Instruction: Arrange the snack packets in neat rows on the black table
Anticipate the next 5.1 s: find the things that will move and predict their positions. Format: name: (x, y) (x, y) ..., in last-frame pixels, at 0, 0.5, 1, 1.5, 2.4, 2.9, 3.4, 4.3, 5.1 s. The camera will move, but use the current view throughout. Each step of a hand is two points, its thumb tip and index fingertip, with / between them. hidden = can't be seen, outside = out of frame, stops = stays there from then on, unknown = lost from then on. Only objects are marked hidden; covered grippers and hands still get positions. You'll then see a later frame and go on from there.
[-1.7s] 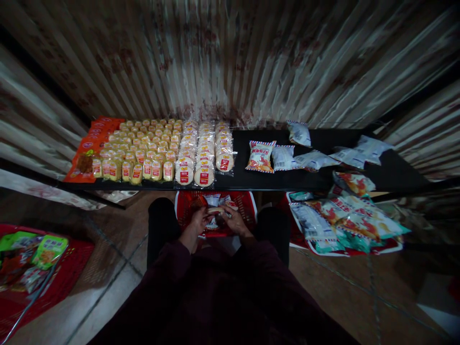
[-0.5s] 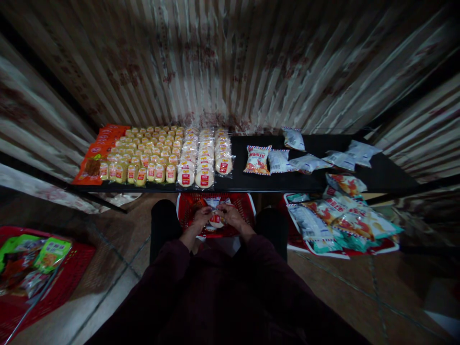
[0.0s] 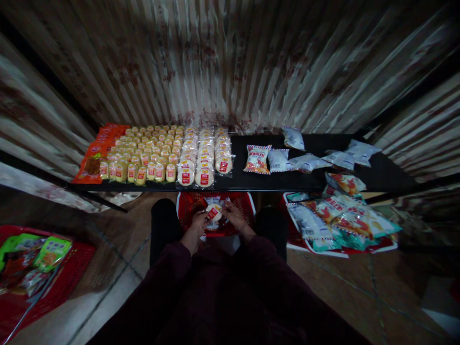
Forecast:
round white rice cracker packet with red label: (214, 214) (214, 209) (218, 211) (219, 209) (216, 208) (221, 203) (223, 201) (231, 197) (230, 183)
left hand: (210, 211)/(205, 212) (211, 213)/(207, 211) (214, 214)/(209, 208) (219, 212)/(218, 211) (216, 210)/(216, 211) (222, 211)/(222, 207) (226, 208)/(224, 206) (227, 206)/(231, 196) (220, 193)/(225, 185)
right hand: (221, 209)/(222, 203) (221, 208)/(223, 201) (223, 208)/(225, 201) (223, 206)/(220, 204) (224, 209)/(221, 206) (228, 203)/(224, 203) (231, 200)/(227, 200) (237, 193)/(234, 192) (235, 185)/(239, 177)

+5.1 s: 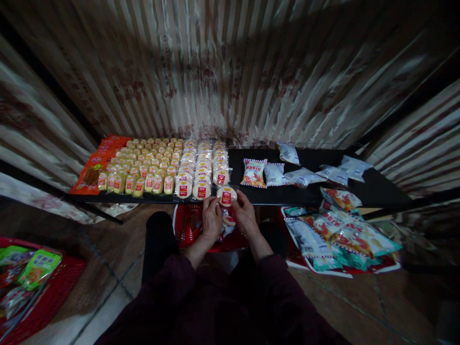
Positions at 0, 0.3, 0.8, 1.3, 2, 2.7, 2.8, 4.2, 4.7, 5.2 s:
round white rice cracker packet with red label: (226, 196) (226, 189) (225, 184) (222, 183) stops
left hand: (216, 207)/(222, 198) (220, 203)/(226, 192) (219, 203)/(224, 192) (221, 204)/(225, 194) (223, 204)/(225, 194) (223, 204)/(225, 195) (223, 205)/(225, 196) (220, 226)/(223, 224) (226, 224)/(227, 220) (224, 220)/(225, 218)
right hand: (232, 199)/(235, 191) (231, 193)/(235, 185) (230, 187)/(234, 179) (228, 186)/(231, 179) (226, 187)/(230, 178) (227, 190)/(231, 181) (228, 191)/(232, 183) unknown

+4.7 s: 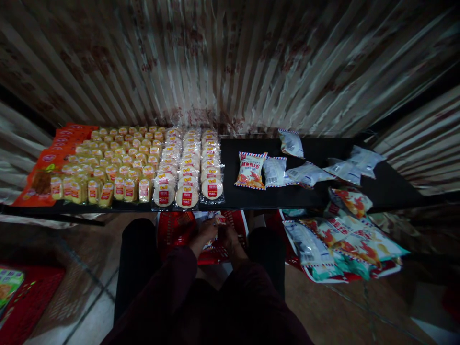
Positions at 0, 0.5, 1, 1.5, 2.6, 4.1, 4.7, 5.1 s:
round white rice cracker packet with red label: (220, 220) (218, 219) (211, 220) (207, 236) (207, 235) (208, 230) (204, 228) (202, 232)
left hand: (218, 226)/(219, 221) (216, 222)/(217, 220) (208, 228)/(203, 215) (203, 239)/(201, 219) (204, 237)/(201, 228) (202, 239)/(200, 224) (206, 234)/(205, 228) (202, 235)/(202, 232)

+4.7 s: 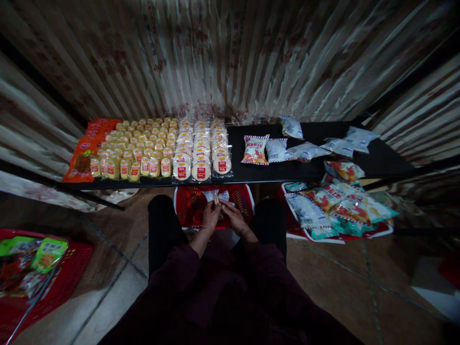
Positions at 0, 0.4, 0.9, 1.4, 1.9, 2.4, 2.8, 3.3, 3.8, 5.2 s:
round white rice cracker packet with red label: (216, 200) (215, 203) (217, 205) (218, 205) (224, 201) (227, 204) (227, 203) (227, 200) (228, 185) (224, 172)
left hand: (219, 205)/(217, 201) (215, 206)/(215, 204) (215, 207)/(215, 202) (216, 208)/(216, 203) (224, 209)/(223, 202) (222, 214)/(226, 201) (224, 209)/(222, 202) (221, 204)/(220, 196) (220, 194)/(216, 183) (223, 192)/(228, 179)
right hand: (223, 207)/(220, 201) (225, 206)/(224, 200) (226, 207)/(225, 201) (224, 207)/(225, 202) (230, 203)/(224, 203) (233, 203)/(227, 203) (233, 203)/(229, 201) (232, 203)/(230, 197) (234, 189)/(232, 182) (231, 174)/(231, 170)

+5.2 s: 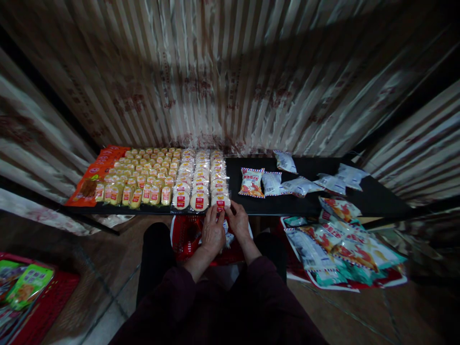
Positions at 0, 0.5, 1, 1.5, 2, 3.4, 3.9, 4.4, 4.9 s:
left hand: (219, 224)/(224, 210) (220, 226)/(225, 211) (221, 223)/(225, 207) (220, 220)/(224, 205) (219, 218)/(222, 204) (219, 219)/(222, 200) (218, 222)/(221, 201) stops
right hand: (227, 206)/(228, 201) (227, 206)/(230, 198) (227, 202)/(230, 196) (224, 200)/(227, 193) (223, 199)/(230, 191) (222, 194)/(229, 184) stops

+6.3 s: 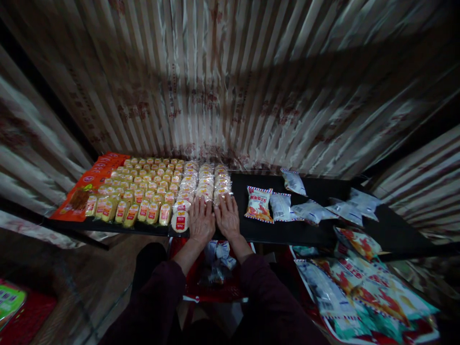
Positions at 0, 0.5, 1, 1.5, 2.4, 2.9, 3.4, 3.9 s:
left hand: (212, 214)/(210, 202) (213, 215)/(210, 202) (215, 207)/(212, 195) (213, 202)/(211, 190) (214, 195)/(211, 184) (214, 187)/(211, 180) stops
right hand: (217, 208)/(219, 196) (218, 209)/(221, 196) (222, 203)/(227, 192) (218, 197)/(223, 187) (225, 192)/(230, 184) (222, 184)/(225, 178) stops

